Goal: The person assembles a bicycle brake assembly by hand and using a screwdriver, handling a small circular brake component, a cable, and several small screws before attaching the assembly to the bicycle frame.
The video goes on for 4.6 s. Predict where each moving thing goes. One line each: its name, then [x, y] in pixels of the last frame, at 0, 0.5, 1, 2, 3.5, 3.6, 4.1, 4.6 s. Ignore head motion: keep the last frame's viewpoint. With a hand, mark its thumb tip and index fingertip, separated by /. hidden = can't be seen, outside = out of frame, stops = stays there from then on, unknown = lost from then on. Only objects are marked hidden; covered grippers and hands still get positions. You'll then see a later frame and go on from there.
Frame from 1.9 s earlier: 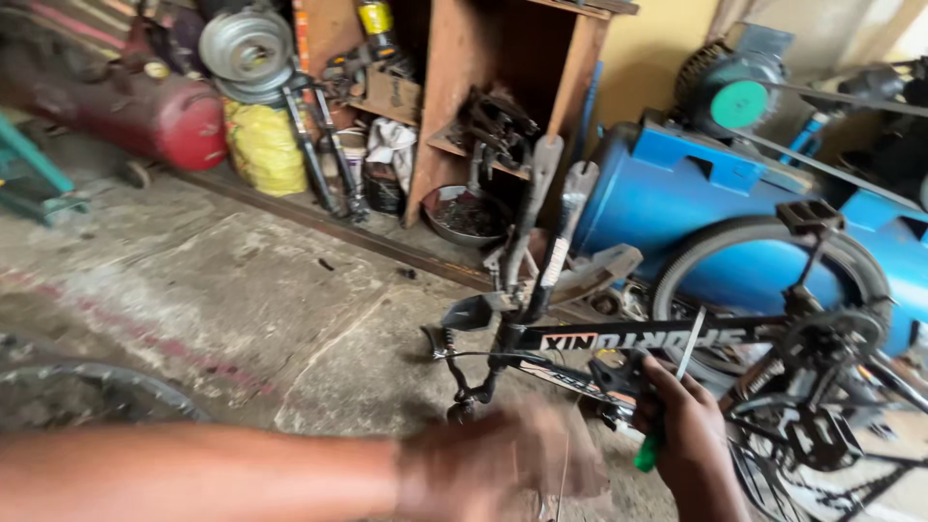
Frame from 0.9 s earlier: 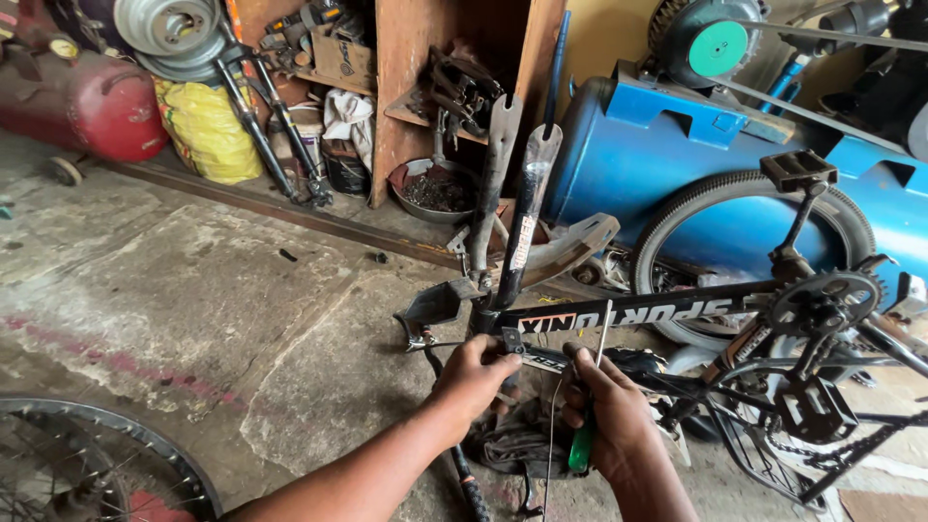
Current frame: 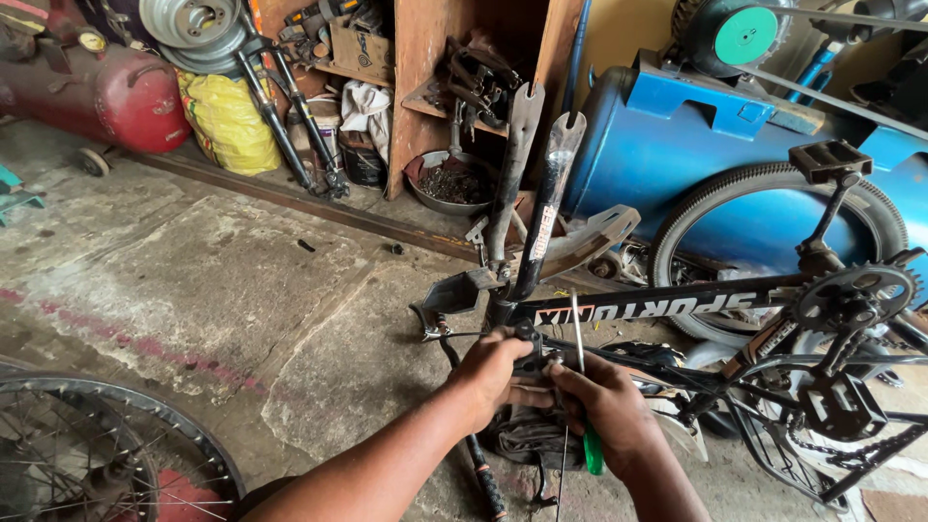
green-handled screwdriver: [584, 384] [580, 377] [604, 382] [615, 384] [612, 376] [616, 371] [620, 369] [623, 364]
small black brake component: [523, 348] [524, 353] [520, 351] [582, 363] [560, 350] [557, 345] [552, 335] [543, 322]
thin brake cable: [564, 435] [563, 438] [569, 430] [564, 464] [561, 453] [561, 448] [562, 446] [564, 428]
left hand: [526, 344]/[529, 344] [514, 334]/[539, 347] [520, 337]/[524, 342] [587, 379]/[572, 375] [571, 366]/[553, 361] [569, 357]/[558, 353] [567, 352]/[555, 349] [564, 336]/[558, 335]
right hand: [554, 372]/[551, 373] [552, 366]/[544, 363] [597, 367]/[589, 356] [603, 360]/[608, 351] [606, 347]/[608, 338] [612, 348]/[613, 337] [616, 348]/[606, 340] [581, 346]/[586, 345]

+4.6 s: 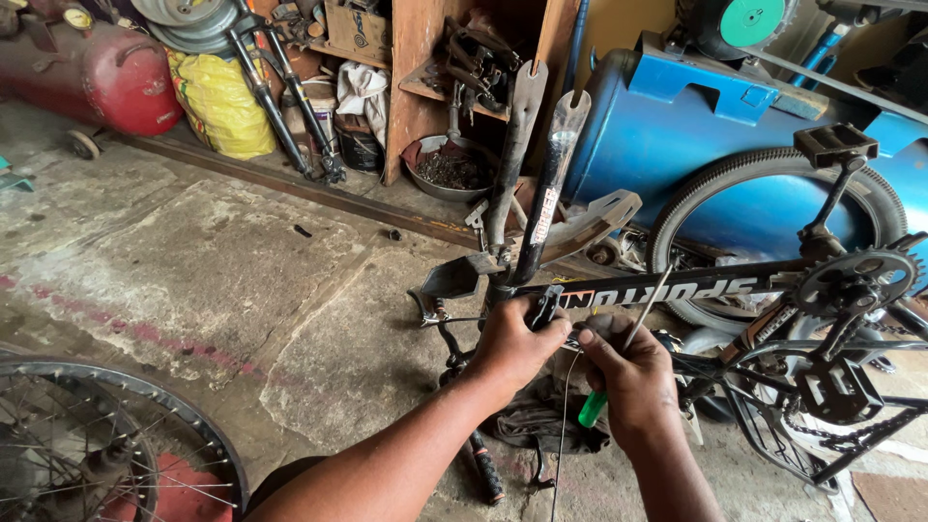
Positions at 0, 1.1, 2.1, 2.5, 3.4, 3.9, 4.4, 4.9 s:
green-handled screwdriver: [625, 349] [620, 353] [633, 349] [604, 354] [608, 344] [606, 343] [594, 351] [607, 346]
small black brake component: [544, 307] [541, 303] [550, 331] [546, 325] [547, 332] [552, 333] [548, 328] [550, 342]
left hand: [565, 322]/[559, 320] [562, 322]/[558, 321] [546, 296]/[569, 331] [536, 286]/[563, 316] [548, 293]/[566, 322] [560, 306]/[564, 328] [537, 292]/[558, 318] [555, 299]/[554, 331]
right hand: [583, 332]/[587, 330] [605, 327]/[583, 324] [599, 331]/[599, 330] [563, 352]/[561, 344] [575, 335]/[572, 328] [581, 331]/[573, 335] [564, 353]/[558, 327] [577, 341]/[574, 336]

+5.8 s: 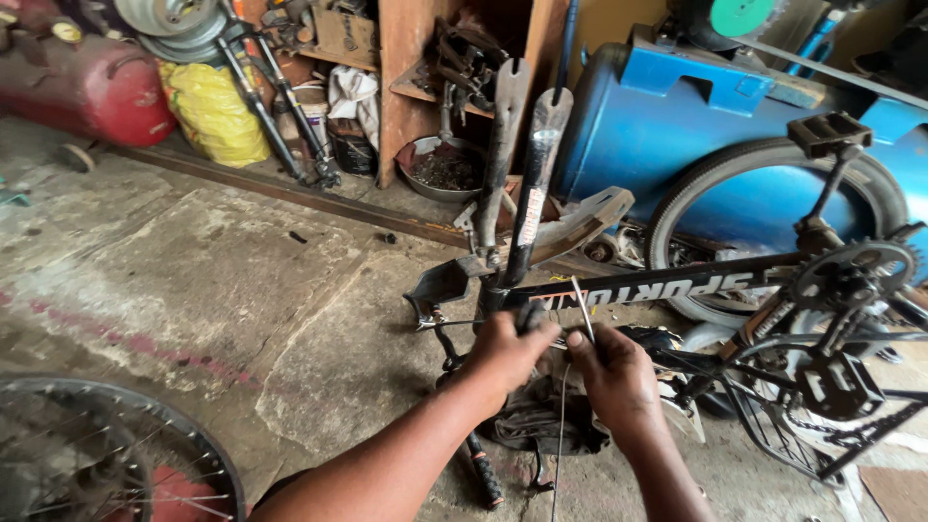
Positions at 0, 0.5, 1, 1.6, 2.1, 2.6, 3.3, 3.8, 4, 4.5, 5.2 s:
green-handled screwdriver: [593, 354] [589, 367] [602, 355] [592, 353] [602, 356] [600, 355] [595, 355] [576, 362] [586, 382] [636, 351] [589, 350]
small black brake component: [531, 316] [522, 306] [520, 307] [530, 313] [531, 317] [535, 319] [540, 344] [543, 343] [533, 372] hidden hidden
left hand: [562, 329]/[550, 337] [536, 309]/[537, 316] [540, 313]/[528, 323] [553, 325]/[537, 339] [556, 327]/[540, 348] [560, 329]/[543, 346] [531, 297]/[547, 333] [529, 292]/[550, 321] [500, 298]/[517, 338] [529, 326]/[537, 319] [542, 340]/[561, 336]
right hand: [571, 337]/[566, 344] [558, 351]/[551, 340] [565, 336]/[562, 336] [556, 347]/[557, 330] [561, 344]/[557, 339] [571, 336]/[566, 345] [565, 344]/[559, 339] [541, 358]/[541, 337] [550, 378]/[556, 386] [617, 323]/[605, 315] [561, 345]/[562, 337]

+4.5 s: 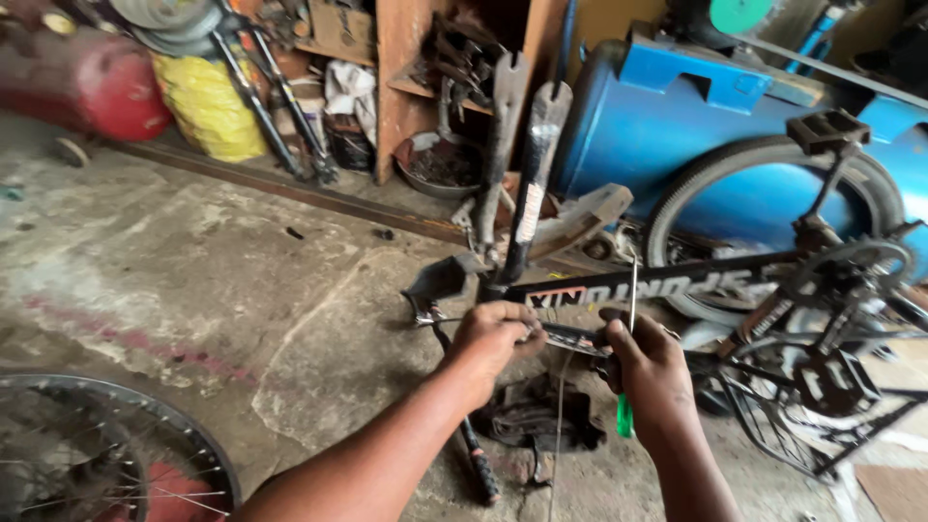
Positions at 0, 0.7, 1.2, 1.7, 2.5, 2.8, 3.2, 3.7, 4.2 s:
green-handled screwdriver: [629, 348] [583, 348] [593, 352] [597, 354] [566, 462] [562, 488] stops
thin brake cable: [560, 406] [555, 409] [556, 407] [561, 417] [543, 388] [547, 384] [544, 392] [535, 384] [502, 309]
left hand: [523, 324]/[531, 317] [536, 338]/[555, 334] [546, 326]/[546, 335] [554, 325]/[545, 347] [535, 331]/[535, 337] [522, 322]/[518, 335] [504, 311]/[500, 324] [502, 320]/[507, 330] [486, 211]/[497, 243]
right hand: [611, 320]/[599, 313] [555, 342]/[556, 335] [558, 341]/[558, 336] [561, 343]/[561, 335] [536, 483]/[531, 470] [542, 514]/[535, 504] [544, 417]/[554, 386] [562, 339]/[566, 330] [518, 360]/[525, 311]

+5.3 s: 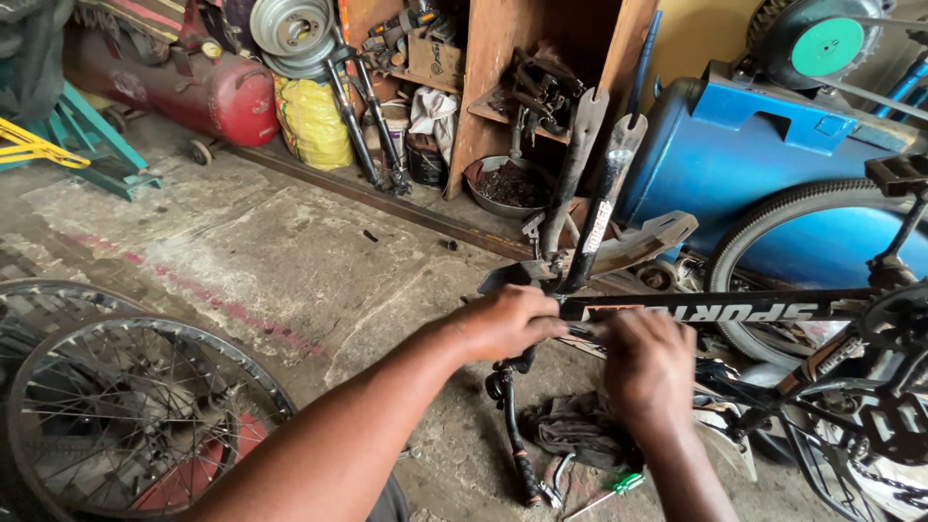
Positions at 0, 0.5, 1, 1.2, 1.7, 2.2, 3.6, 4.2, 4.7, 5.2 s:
thin brake cable: [580, 331] [530, 314] [556, 355] [547, 357] [560, 351] [543, 270] [588, 297] [563, 282] [590, 298] [579, 320]
left hand: [564, 326]/[553, 321] [530, 271]/[519, 290] [569, 325]/[554, 345] [567, 307]/[551, 336] [561, 285]/[546, 312] [523, 250]/[532, 275] [555, 255]/[564, 287] [522, 251]/[537, 277] [549, 266]/[554, 289] [602, 319]/[581, 309]
right hand: [596, 326]/[600, 324] [569, 371]/[573, 360] [573, 337]/[589, 322] [567, 341]/[583, 297] [606, 311]/[600, 296] [567, 328]/[581, 307] [650, 310]/[642, 297] [641, 326]/[632, 323] [633, 317]/[623, 313] [608, 321]/[606, 312]

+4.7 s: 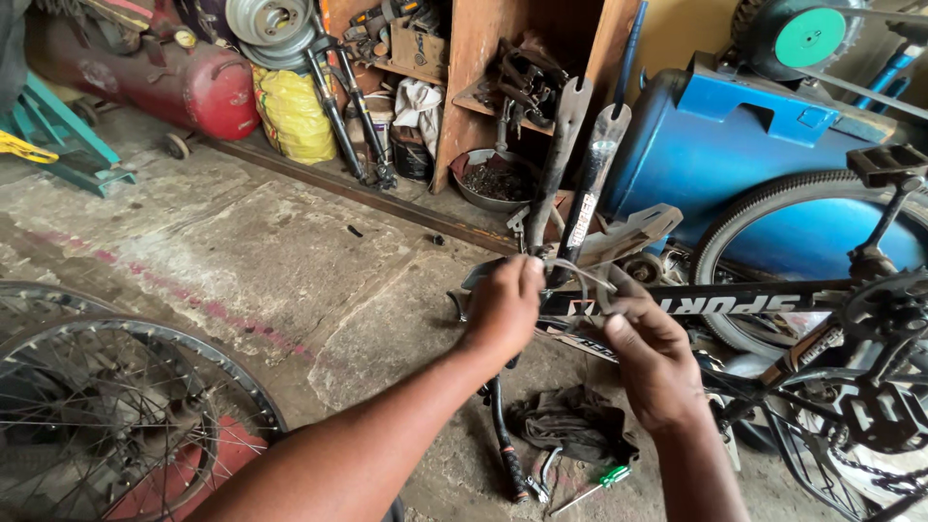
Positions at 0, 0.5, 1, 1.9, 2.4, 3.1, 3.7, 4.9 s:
thin brake cable: [576, 293] [565, 315] [575, 319] [613, 309] [574, 320] [562, 344] hidden outside
left hand: [534, 261]/[539, 284] [588, 314]/[566, 304] [578, 312]/[561, 295] [613, 309]/[613, 310] [569, 297]/[564, 296] [563, 336]/[551, 323] [874, 351]/[916, 374] outside
right hand: [619, 311]/[608, 307] [593, 316]/[591, 306] [628, 294]/[587, 306] [666, 297]/[670, 262] [727, 277]/[724, 246] [783, 442]/[852, 362] outside unknown

